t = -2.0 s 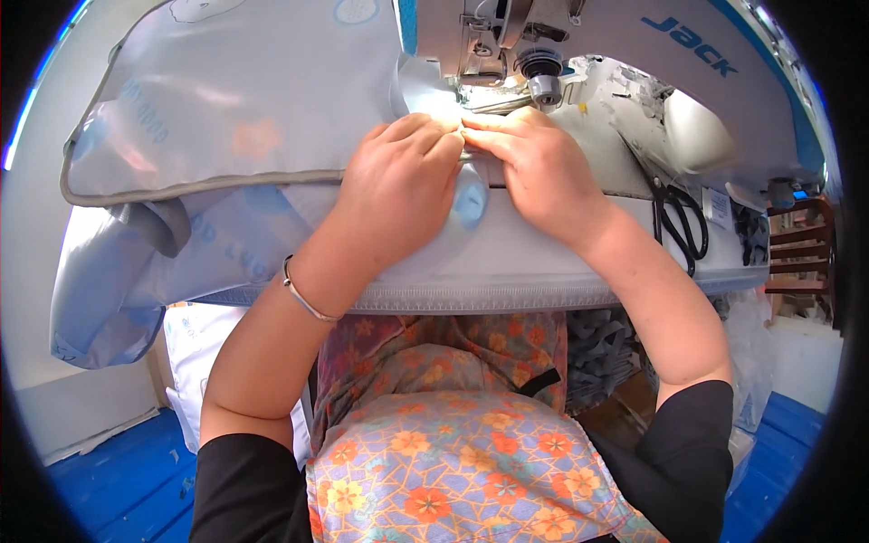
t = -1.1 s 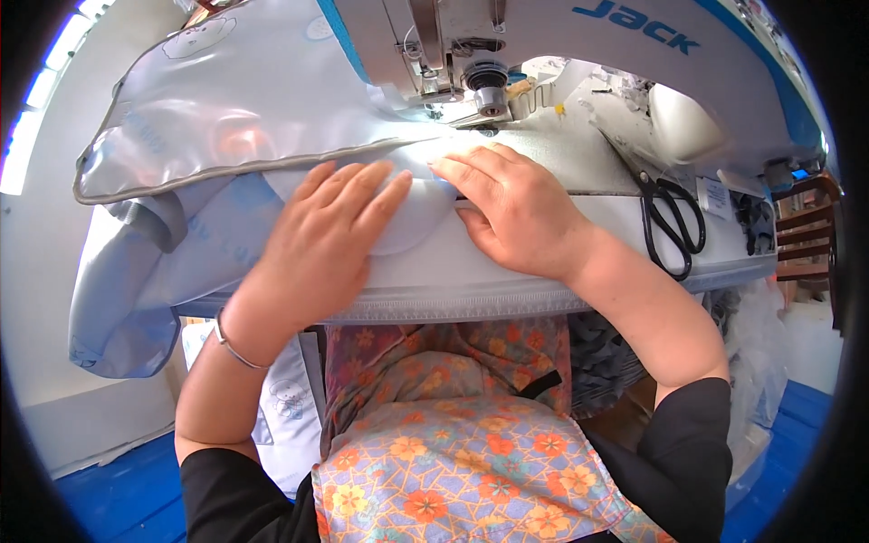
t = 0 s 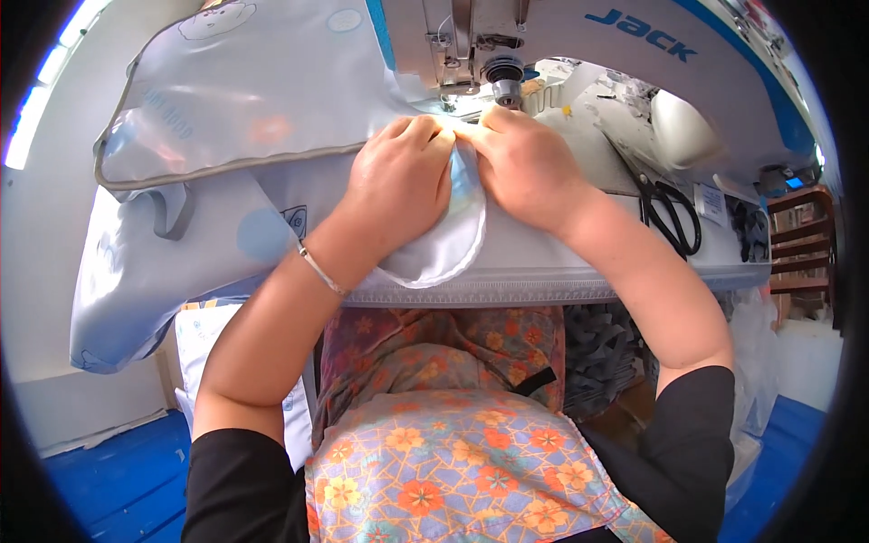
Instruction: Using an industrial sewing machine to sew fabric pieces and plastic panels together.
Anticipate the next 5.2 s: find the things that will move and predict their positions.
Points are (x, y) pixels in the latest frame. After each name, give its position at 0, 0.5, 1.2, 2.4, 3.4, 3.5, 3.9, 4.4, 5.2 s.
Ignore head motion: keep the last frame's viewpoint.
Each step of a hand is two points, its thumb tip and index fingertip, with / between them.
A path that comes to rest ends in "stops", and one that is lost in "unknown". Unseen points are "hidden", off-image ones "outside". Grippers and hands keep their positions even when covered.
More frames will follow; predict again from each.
pale blue printed fabric cover with clear plastic panel: (258, 176) (266, 166) (249, 176) (246, 219) (249, 212) (251, 206) (264, 193) (264, 181) (247, 191)
left hand: (440, 167)/(445, 147) (425, 185)/(421, 157) (322, 251)/(349, 212) (438, 199)/(440, 194) (433, 203)/(441, 169) (433, 199)/(438, 166) (443, 155)/(443, 138) (405, 149)/(416, 139) (447, 405)/(465, 349)
right hand: (482, 154)/(459, 137) (476, 162)/(460, 145) (489, 190)/(451, 167) (467, 169)/(448, 143) (492, 246)/(470, 234) (498, 241)/(477, 232) (517, 189)/(500, 183) (499, 177)/(481, 167) (395, 133)/(409, 122)

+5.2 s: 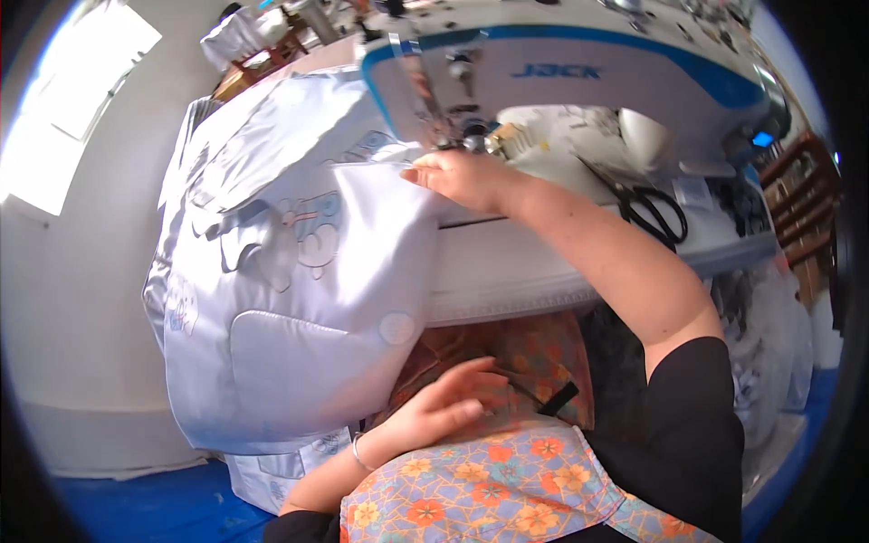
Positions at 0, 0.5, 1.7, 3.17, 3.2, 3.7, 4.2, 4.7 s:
pale blue printed fabric cover with clear plastic panel: (299, 244) (271, 254) (279, 266) (281, 261) (280, 256) (292, 272) (303, 299) (294, 248)
left hand: (472, 406)/(487, 360) (297, 279)/(312, 255) (303, 356)/(283, 331) (309, 345)/(260, 324) (307, 346)/(254, 326) (312, 379)/(323, 361) (410, 388)/(423, 355) (386, 265)/(402, 230)
right hand: (410, 191)/(421, 181) (475, 312)/(476, 300) (366, 245)/(351, 231) (464, 238)/(444, 225) (463, 240)/(444, 227) (462, 290)/(445, 274) (470, 270)/(449, 249) (693, 320)/(694, 317)

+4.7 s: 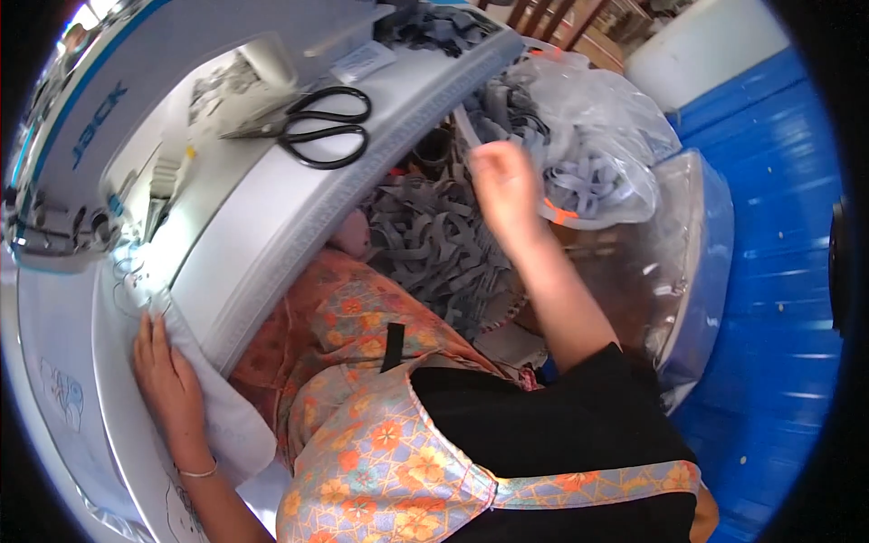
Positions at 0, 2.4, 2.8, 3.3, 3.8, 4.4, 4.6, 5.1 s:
pale blue printed fabric cover with clear plastic panel: (109, 394) (138, 437) (138, 437) (136, 423) (137, 412) (145, 413) (139, 404) (126, 379)
grey strap with black buckle: (467, 132) (196, 332) (207, 329) (168, 268) (177, 251) hidden hidden hidden
left hand: (171, 349)/(160, 311) (171, 322)/(174, 309) (208, 321)/(214, 314) (158, 284)/(158, 271) (167, 273)/(166, 252) (176, 269)/(167, 248) (181, 270)/(169, 245) (171, 262)/(162, 243)
right hand: (479, 169)/(477, 166) (260, 322)/(238, 328) (214, 311)/(213, 308) (175, 259)/(179, 257) (198, 261)/(179, 255) (209, 260)/(194, 270) (186, 226)/(175, 230) (163, 177)/(161, 174)

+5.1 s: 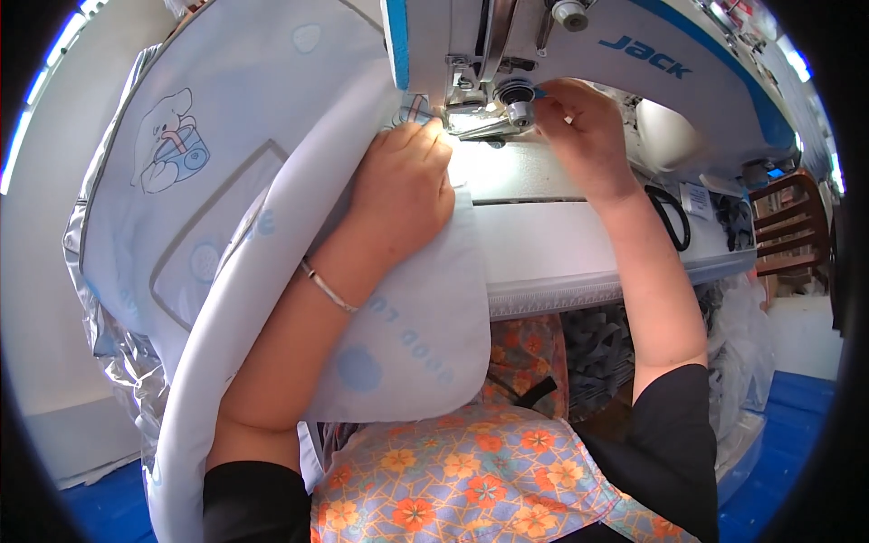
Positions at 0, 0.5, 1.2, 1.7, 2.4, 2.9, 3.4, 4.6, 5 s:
pale blue printed fabric cover with clear plastic panel: (278, 224) (283, 212) (278, 215) (267, 241) (264, 249) (265, 240) (250, 213) (267, 252) (256, 273)
small white label: hidden (699, 201) (593, 183) (453, 156) hidden hidden hidden hidden hidden
left hand: (438, 173)/(445, 149) (427, 164)/(434, 146) (428, 166)/(429, 154) (419, 161)/(424, 146) (435, 180)/(443, 157) (379, 350)/(416, 286) (306, 270)/(342, 233) (435, 226)/(440, 218) (318, 396)/(319, 374)
right hand: (524, 111)/(516, 103) (708, 207)/(710, 204) (610, 191)/(607, 185) (494, 164)/(479, 153) (476, 178)/(452, 159) (476, 191)/(453, 169) (485, 193)/(456, 174) (466, 198)/(448, 182) (460, 178)/(441, 160)

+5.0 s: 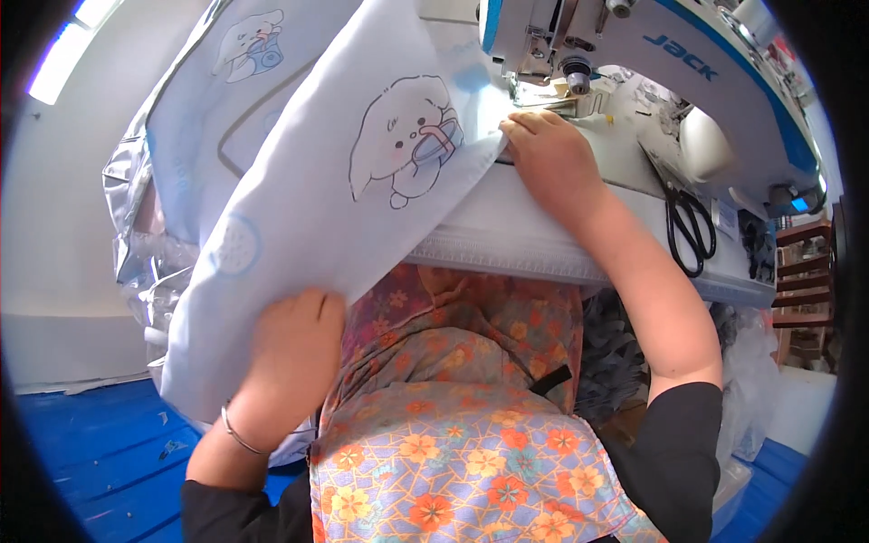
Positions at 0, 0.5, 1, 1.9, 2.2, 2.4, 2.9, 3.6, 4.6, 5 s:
pale blue printed fabric cover with clear plastic panel: (312, 190) (322, 199) (328, 164) (335, 134) (330, 127) (343, 124) (338, 128) (334, 118) (312, 128) (316, 125)
left hand: (342, 321)/(349, 299) (486, 263)/(492, 232) (485, 185)/(488, 148) (474, 187)/(501, 139) (477, 196)/(501, 155) (469, 199)/(501, 163) (310, 253)/(278, 193) (122, 216)/(115, 210) (491, 141)/(506, 127) (498, 147)/(502, 127)
right hand: (514, 150)/(500, 131) (478, 370)/(458, 361) (482, 343)/(462, 334) (479, 324)/(459, 304) (473, 312)/(468, 283) (478, 287)/(482, 253) (486, 200)/(487, 182) (483, 179)/(484, 141) (427, 246)/(420, 221) (463, 253)/(461, 234)

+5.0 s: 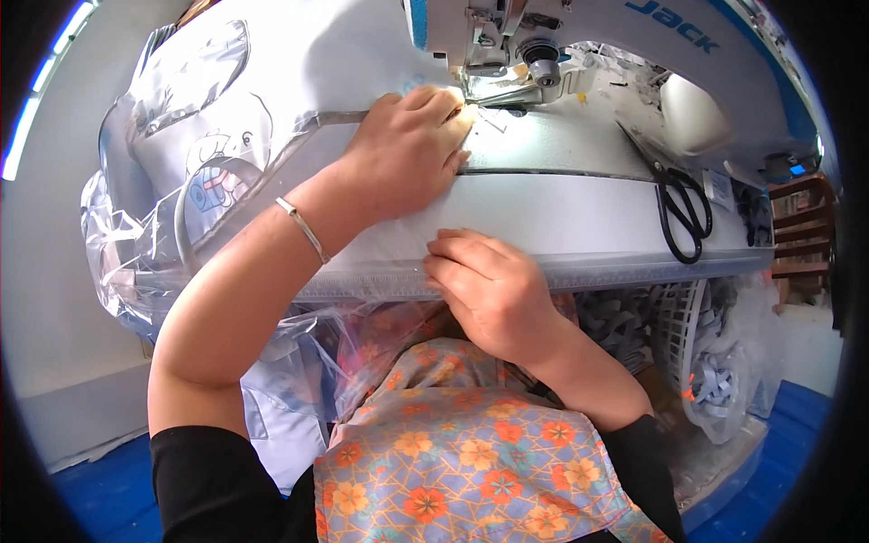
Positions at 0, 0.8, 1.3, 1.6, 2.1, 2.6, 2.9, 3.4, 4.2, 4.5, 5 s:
pale blue printed fabric cover with clear plastic panel: (251, 170) (268, 153) (244, 171) (282, 174) (249, 189) (248, 196) (248, 195) (243, 173) (237, 134) (232, 141) (227, 160)
left hand: (461, 149)/(463, 125) (461, 161)/(471, 118) (443, 143)/(449, 97) (247, 167)/(230, 127) (135, 295)/(125, 297) (105, 334)/(98, 326) (104, 327)/(98, 318) (91, 290)/(88, 281) (81, 235)/(80, 226) (84, 229)/(84, 220) (78, 191)/(70, 180)
right hand: (438, 281)/(432, 263) (468, 255)/(456, 241) (464, 264)/(449, 241) (409, 358)/(401, 333) (399, 388)/(404, 386) (434, 390)/(421, 397) (433, 385)/(413, 385) (433, 386)/(425, 390) (436, 360)/(419, 347) (384, 366)/(373, 360) (431, 394)/(427, 398)

